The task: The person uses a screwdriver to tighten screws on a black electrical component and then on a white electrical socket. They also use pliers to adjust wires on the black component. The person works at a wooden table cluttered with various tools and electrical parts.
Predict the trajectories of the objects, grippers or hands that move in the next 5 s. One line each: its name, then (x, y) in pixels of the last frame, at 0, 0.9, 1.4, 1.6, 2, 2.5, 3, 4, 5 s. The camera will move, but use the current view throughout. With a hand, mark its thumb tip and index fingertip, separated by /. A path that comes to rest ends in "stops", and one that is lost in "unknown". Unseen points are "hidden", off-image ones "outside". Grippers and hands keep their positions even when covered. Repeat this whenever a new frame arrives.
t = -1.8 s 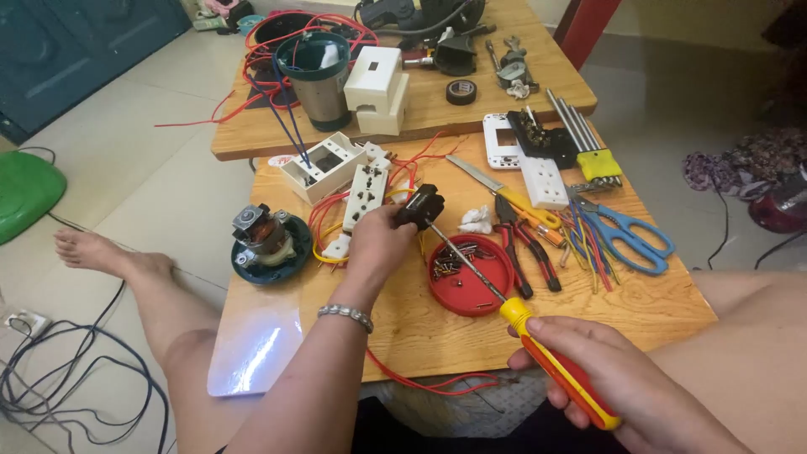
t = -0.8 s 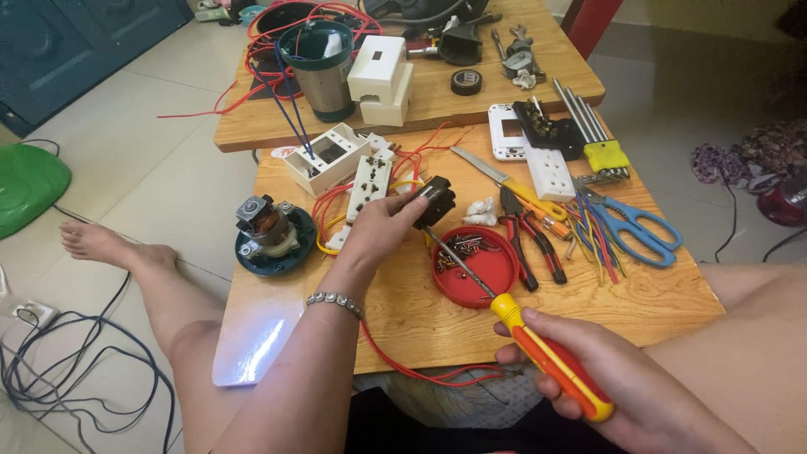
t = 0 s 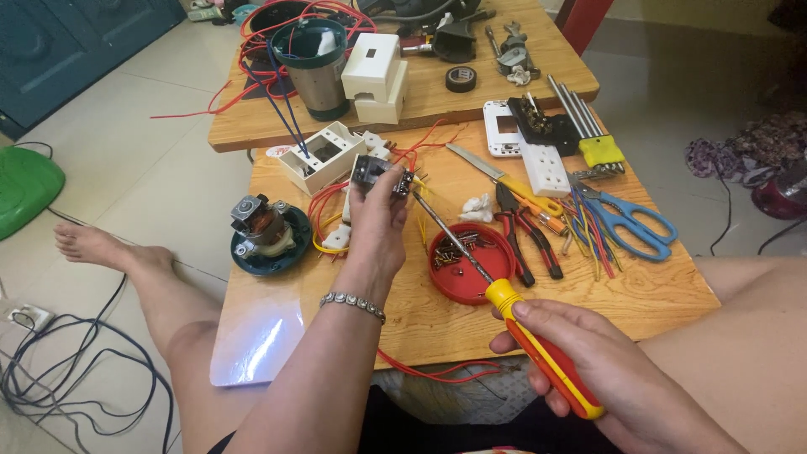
yellow and red screwdriver: (506, 300) (511, 299) (510, 300) (508, 301) (511, 300) (506, 312) (510, 314) (510, 320) (510, 344)
small black electrical component: (381, 177) (408, 208) (408, 212) (410, 213) (411, 212) (412, 213) (414, 216) (414, 219) (426, 225)
short yellow wire: (431, 194) (449, 147) (455, 157) (458, 159) (461, 158) (465, 157) (465, 170) (464, 174) (483, 192)
left hand: (395, 171)/(380, 164) (392, 187)/(402, 188) (395, 190)/(403, 192) (399, 192)/(407, 192) (401, 193)/(404, 186) (406, 193)/(408, 189) (409, 198)/(411, 193) (411, 200)/(411, 195) (425, 211)/(426, 203)
right hand: (524, 305)/(504, 323) (525, 309)/(507, 329) (532, 306)/(505, 322) (532, 304)/(503, 321) (550, 303)/(495, 311) (536, 317)/(488, 322) (513, 340)/(530, 328) (509, 356)/(510, 337) (480, 310)/(480, 315)

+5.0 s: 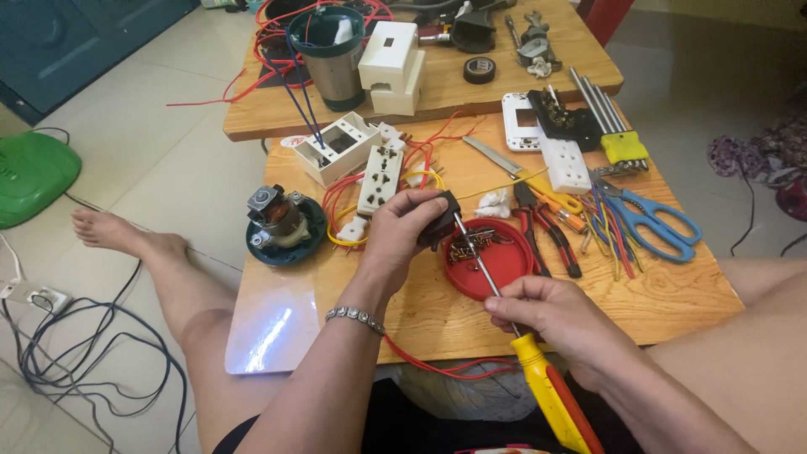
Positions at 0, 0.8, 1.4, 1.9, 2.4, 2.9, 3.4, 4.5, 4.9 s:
short yellow wire: (499, 187) (504, 188) (518, 189) (493, 203) (614, 203) (610, 217) (610, 217) hidden hidden
left hand: (439, 205)/(440, 197) (451, 204)/(445, 194) (459, 204)/(452, 196) (455, 209)/(450, 200) (446, 208)/(450, 203) (445, 208)/(449, 203) (443, 211)/(446, 204) (422, 195)/(423, 189) (424, 194)/(425, 187)
right hand: (493, 307)/(493, 312) (478, 273)/(476, 277) (480, 261)/(488, 279) (505, 211)/(499, 202) (610, 212)/(628, 203) (533, 240)/(549, 252) (526, 387)/(547, 351) (533, 324)/(507, 346) (525, 327)/(504, 356)

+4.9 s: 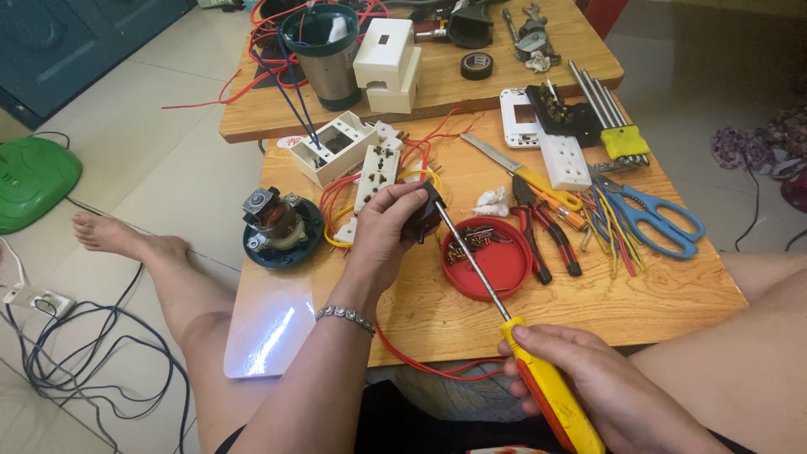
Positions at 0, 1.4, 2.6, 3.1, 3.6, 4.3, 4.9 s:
yellow and red screwdriver: (513, 329) (513, 336) (508, 332) (503, 329) (502, 323) stops
small black electrical component: (425, 211) (424, 217) (420, 215) (415, 215) (408, 214) stops
left hand: (418, 195)/(420, 188) (419, 198)/(423, 193) (412, 194)/(414, 194) (411, 194)/(412, 192) (402, 194)/(403, 193) stops
right hand: (521, 328)/(500, 357) (524, 332)/(502, 353) (506, 358)/(507, 360) (510, 354)/(507, 353) (506, 355)/(502, 347) (525, 336)/(508, 353) (514, 348)/(511, 336)

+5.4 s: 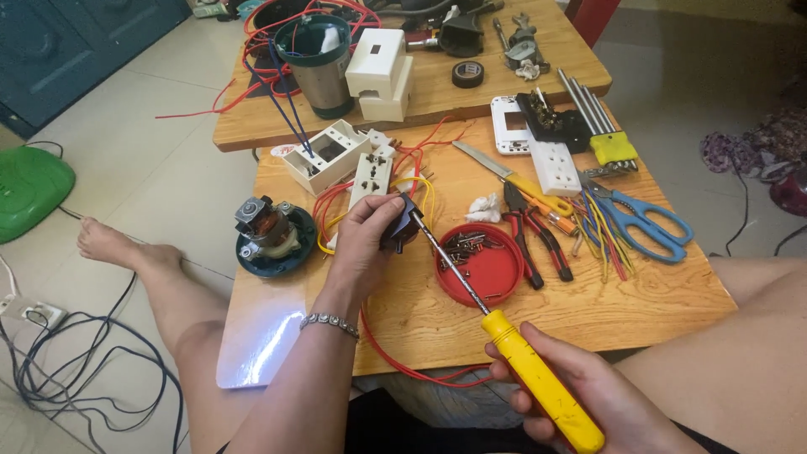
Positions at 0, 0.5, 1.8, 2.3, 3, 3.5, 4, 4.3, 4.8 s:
right hand: (532, 326)/(492, 354) (526, 336)/(496, 353) (522, 342)/(502, 344) (526, 334)/(490, 361) (518, 350)/(508, 339) (517, 348)/(510, 333) (517, 347)/(508, 340) (538, 328)/(492, 341) (528, 338)/(490, 344)

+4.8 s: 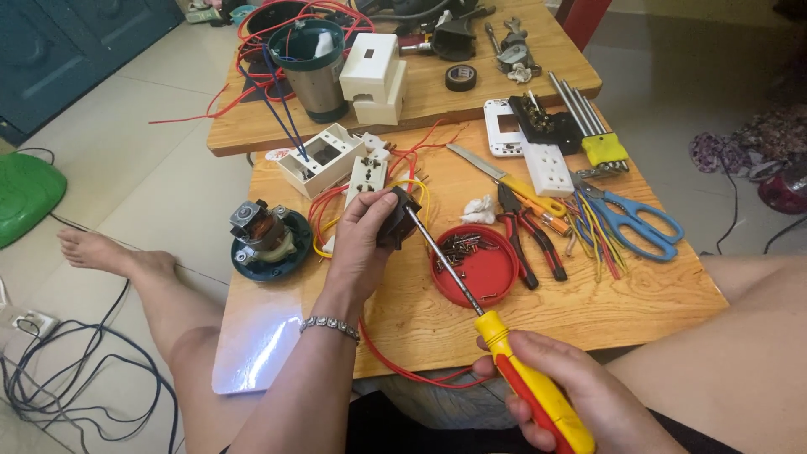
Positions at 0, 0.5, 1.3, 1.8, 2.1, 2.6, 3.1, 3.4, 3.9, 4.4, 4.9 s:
yellow and red screwdriver: (489, 325) (494, 330) (503, 316) (501, 317) (499, 319) (496, 318) (496, 321) (494, 319) (495, 316) (495, 316) (515, 266)
small black electrical component: (398, 218) (401, 223) (408, 218) (407, 219) (409, 213) (415, 203) (416, 198) (414, 196) (416, 196) (414, 198) (389, 210)
left hand: (388, 198)/(388, 197) (391, 201)/(394, 196) (405, 208)/(409, 199) (417, 234)/(416, 200) (420, 233)/(414, 192) (424, 228)/(416, 187) (425, 226)/(414, 179) (427, 224)/(409, 179) (427, 224)/(409, 178) (426, 224)/(407, 176) (395, 208)/(389, 176)
right hand: (523, 336)/(486, 342) (522, 325)/(479, 346) (521, 345)/(503, 312) (517, 336)/(499, 324) (508, 351)/(506, 310) (527, 317)/(492, 336) (504, 346)/(495, 335) (526, 319)/(479, 332) (529, 314)/(479, 330) (527, 310)/(477, 329) (524, 280)/(518, 283)

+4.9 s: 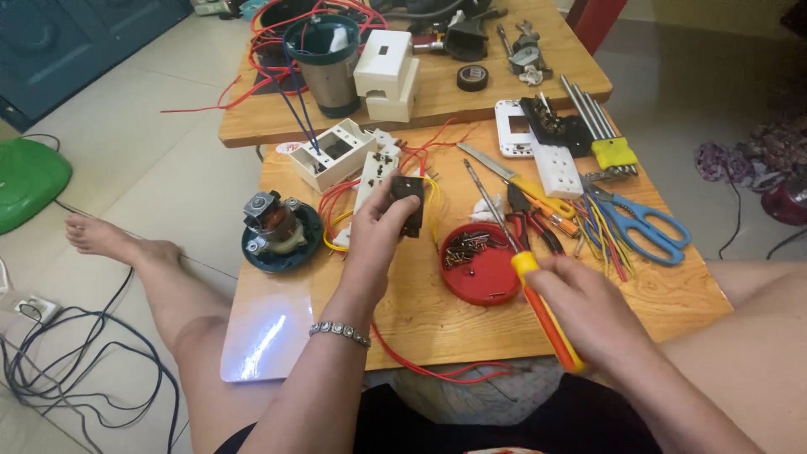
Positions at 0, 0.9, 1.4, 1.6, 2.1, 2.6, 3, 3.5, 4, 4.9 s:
yellow and red screwdriver: (525, 265) (485, 228) (485, 228) (485, 228) (485, 228) (485, 228) (485, 228) (485, 230) (516, 216) (499, 187)
small black electrical component: (406, 204) (455, 220) (538, 189) (600, 181) (597, 143) (588, 136) (584, 134) (590, 145) stops
white power strip with red cord: (376, 180) (376, 180) (376, 180) (376, 180) (376, 180) (376, 180) (376, 180) (378, 177) (389, 171) (445, 226)
left hand: (409, 203)/(403, 172) (457, 191)/(451, 192) (495, 169)/(473, 166) (456, 199)/(444, 190) (438, 210)/(431, 203) (436, 210)/(427, 204) (434, 212)/(425, 204) (404, 193)/(353, 174) (411, 199)/(371, 168) (440, 263)/(435, 200)
right hand: (536, 278)/(528, 282) (491, 240)/(504, 204) (535, 211)/(556, 186) (599, 202)/(618, 190) (596, 151)/(615, 154) (586, 126)/(621, 157) (591, 139)/(618, 153) (479, 263)/(513, 247) (534, 237)/(535, 226) (464, 222)/(486, 212)

